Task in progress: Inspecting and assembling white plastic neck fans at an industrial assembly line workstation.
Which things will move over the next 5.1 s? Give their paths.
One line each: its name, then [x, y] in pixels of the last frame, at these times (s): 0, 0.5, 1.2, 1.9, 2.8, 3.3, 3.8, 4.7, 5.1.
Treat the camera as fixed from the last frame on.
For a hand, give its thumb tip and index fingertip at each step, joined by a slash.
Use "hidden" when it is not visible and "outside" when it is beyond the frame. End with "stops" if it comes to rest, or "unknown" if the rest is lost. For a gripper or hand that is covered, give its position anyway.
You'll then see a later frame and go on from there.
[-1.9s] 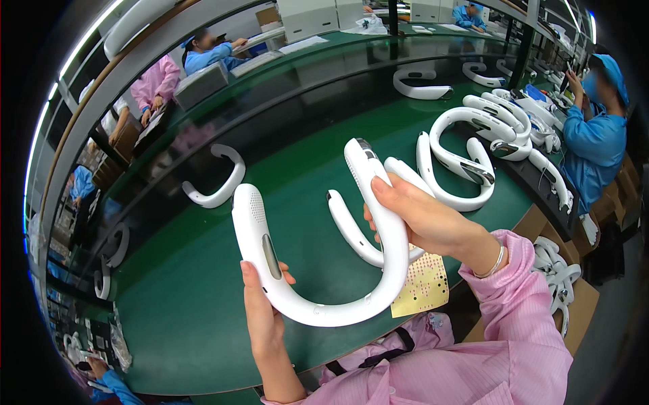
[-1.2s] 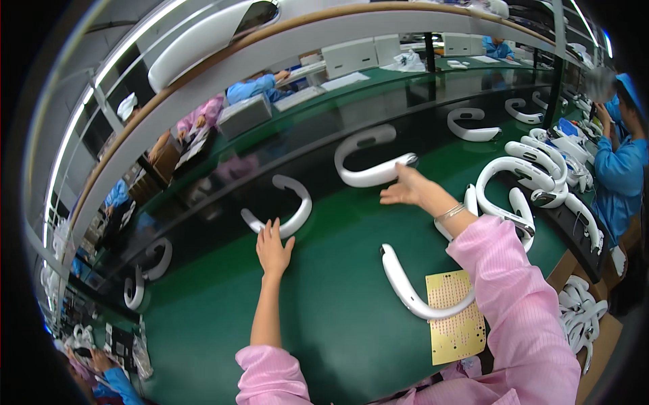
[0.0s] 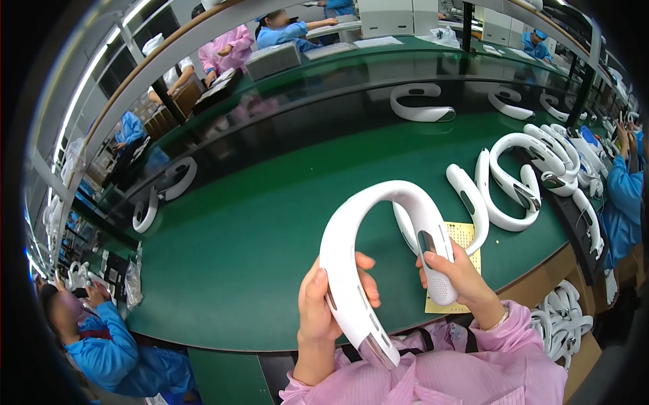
white neck fan: [381, 191] [376, 188] [392, 189] [405, 197] [351, 202] [431, 215] [384, 288] [353, 94] [353, 94]
white neck fan: [191, 174] [191, 174] [191, 174] [191, 174] [191, 174] [191, 174] [191, 174] [191, 174] [292, 102]
left hand: [316, 267]/[356, 249] [353, 246]/[389, 228] [391, 260]/[407, 241] [343, 286]/[385, 255] [357, 240]/[362, 227] [356, 300]/[342, 258] [281, 225]/[316, 224] [257, 166]/[245, 155] [299, 145]/[284, 141]
right hand: [426, 255]/[423, 246] [403, 256]/[391, 255] [404, 257]/[394, 252] [408, 257]/[403, 248] [424, 285]/[404, 225] [459, 241]/[476, 201] [453, 178]/[430, 197] [386, 148]/[381, 152] [409, 232]/[397, 207]

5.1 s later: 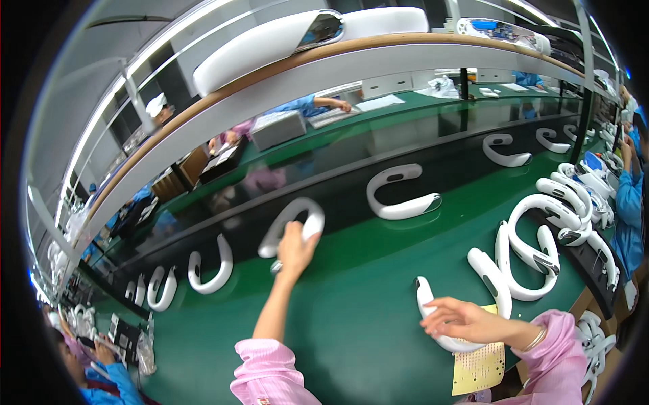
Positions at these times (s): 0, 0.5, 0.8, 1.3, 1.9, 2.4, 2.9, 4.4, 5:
white neck fan: [313, 213] [458, 290] [459, 351] [435, 357] [417, 348] [414, 345] [388, 355] [372, 279] [364, 227]
white neck fan: [209, 288] [209, 288] [209, 288] [209, 288] [209, 288] [209, 288] [209, 288] [209, 288] [309, 264]
left hand: [318, 235]/[302, 230] [428, 363]/[421, 331] [370, 368]/[411, 349] [359, 398]/[386, 355] [379, 367]/[411, 343] [392, 381]/[416, 353] [344, 367]/[332, 341] [310, 295]/[310, 286] [341, 260]/[330, 251]
right hand: [437, 333]/[424, 307] [450, 344]/[487, 289] [506, 347]/[473, 320] [486, 349]/[455, 335] [446, 330]/[427, 342] [442, 330]/[418, 335] [457, 363]/[447, 327] [423, 213]/[418, 225] [433, 277]/[424, 243]

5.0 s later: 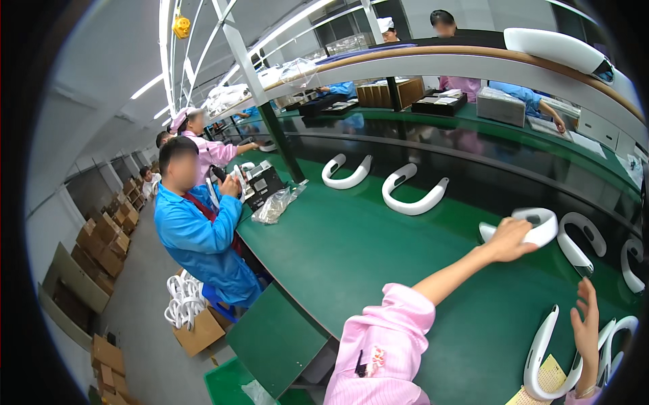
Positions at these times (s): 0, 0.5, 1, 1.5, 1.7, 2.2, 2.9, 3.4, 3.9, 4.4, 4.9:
white neck fan: [542, 231] [586, 307] [569, 304] [589, 305] [592, 308] [591, 312] [559, 303] [589, 342] [556, 373] [557, 259] [598, 245]
white neck fan: [408, 209] [408, 209] [408, 209] [408, 209] [408, 209] [408, 209] [408, 209] [408, 209] [408, 209] [408, 209] [563, 252]
left hand: [529, 249]/[524, 236] [506, 355]/[533, 336] [472, 332]/[501, 321] [521, 333]/[532, 328] [526, 342]/[532, 334] [517, 354]/[523, 342] [480, 321]/[484, 312] [481, 338]/[490, 325] [483, 282]/[494, 299] [492, 252]/[493, 235] [531, 265]/[521, 255]
right hand: [573, 311]/[585, 280] [552, 365]/[552, 360] [519, 370]/[528, 356] [516, 363]/[511, 355] [516, 363]/[511, 354] [515, 365]/[512, 352] [513, 400]/[537, 355] [556, 358]/[577, 336] [588, 319]/[565, 319] [594, 259]/[586, 262] [563, 306]/[588, 268]

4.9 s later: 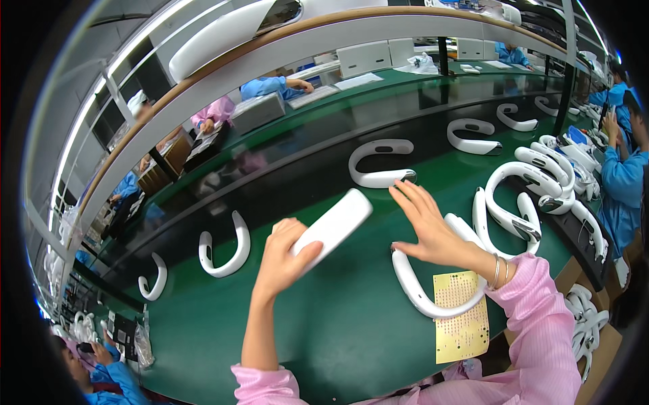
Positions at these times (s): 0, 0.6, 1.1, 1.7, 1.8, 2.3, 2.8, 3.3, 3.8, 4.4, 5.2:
white neck fan: [350, 208] [356, 270] [349, 275] [366, 272] [364, 274] [380, 274] [326, 285] [386, 272] [390, 352] [372, 282] [382, 177]
white neck fan: [227, 269] [227, 269] [227, 269] [227, 269] [227, 269] [227, 269] [227, 269] [227, 269] [227, 269] [227, 269] [373, 233]
left hand: [324, 248]/[313, 244] [309, 348]/[333, 312] [308, 334]/[341, 315] [348, 340]/[376, 320] [348, 343]/[374, 322] [333, 353]/[362, 327] [328, 307]/[323, 292] [333, 324]/[355, 302] [316, 351]/[321, 317] [317, 259]/[325, 252] [278, 283]/[334, 278]
right hand: [402, 239]/[395, 193] [413, 309]/[412, 299] [411, 312]/[410, 304] [404, 310]/[395, 306] [403, 311]/[394, 306] [409, 312]/[400, 303] [419, 368]/[400, 310] [407, 323]/[392, 301] [433, 271]/[432, 249] [412, 210]/[413, 211] [415, 289]/[416, 240]

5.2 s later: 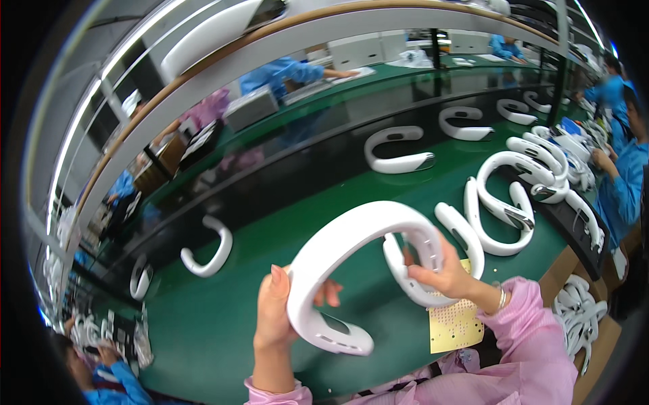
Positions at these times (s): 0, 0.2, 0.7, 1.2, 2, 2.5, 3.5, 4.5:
white neck fan: [363, 219] [353, 234] [347, 258] [358, 255] [355, 257] [326, 277] [384, 314] [338, 272]
left hand: [271, 271]/[327, 266] [297, 333]/[334, 295] [301, 329]/[336, 315] [334, 325]/[372, 305] [330, 316]/[368, 301] [314, 301]/[303, 287] [331, 360]/[320, 314] [329, 263]/[325, 253]
right hand: [408, 275]/[407, 227] [419, 296]/[405, 270] [418, 306]/[409, 282] [406, 298]/[395, 286] [405, 297]/[395, 288] [424, 323]/[408, 277] [426, 280]/[421, 246] [393, 259]/[381, 241]

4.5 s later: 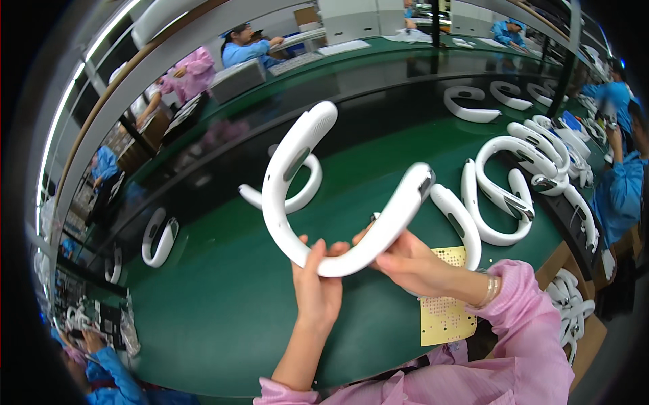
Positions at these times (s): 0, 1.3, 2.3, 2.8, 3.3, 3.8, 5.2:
white neck fan: [324, 265] [383, 106] [376, 141] stops
white neck fan: [309, 190] [348, 173] [338, 226] [365, 218] [366, 231] [328, 253] [366, 341]
left hand: [314, 247]/[310, 235] [320, 199]/[314, 183] [277, 323]/[310, 310] [330, 341]/[355, 302] [316, 357]/[347, 322] [298, 299]/[295, 281] [274, 267]/[316, 274]
right hand: [386, 247]/[373, 224] [410, 151]/[398, 135] [413, 300]/[401, 275] [395, 296]/[383, 279] [395, 301]/[382, 282] [421, 325]/[404, 275] [428, 214]/[409, 236]

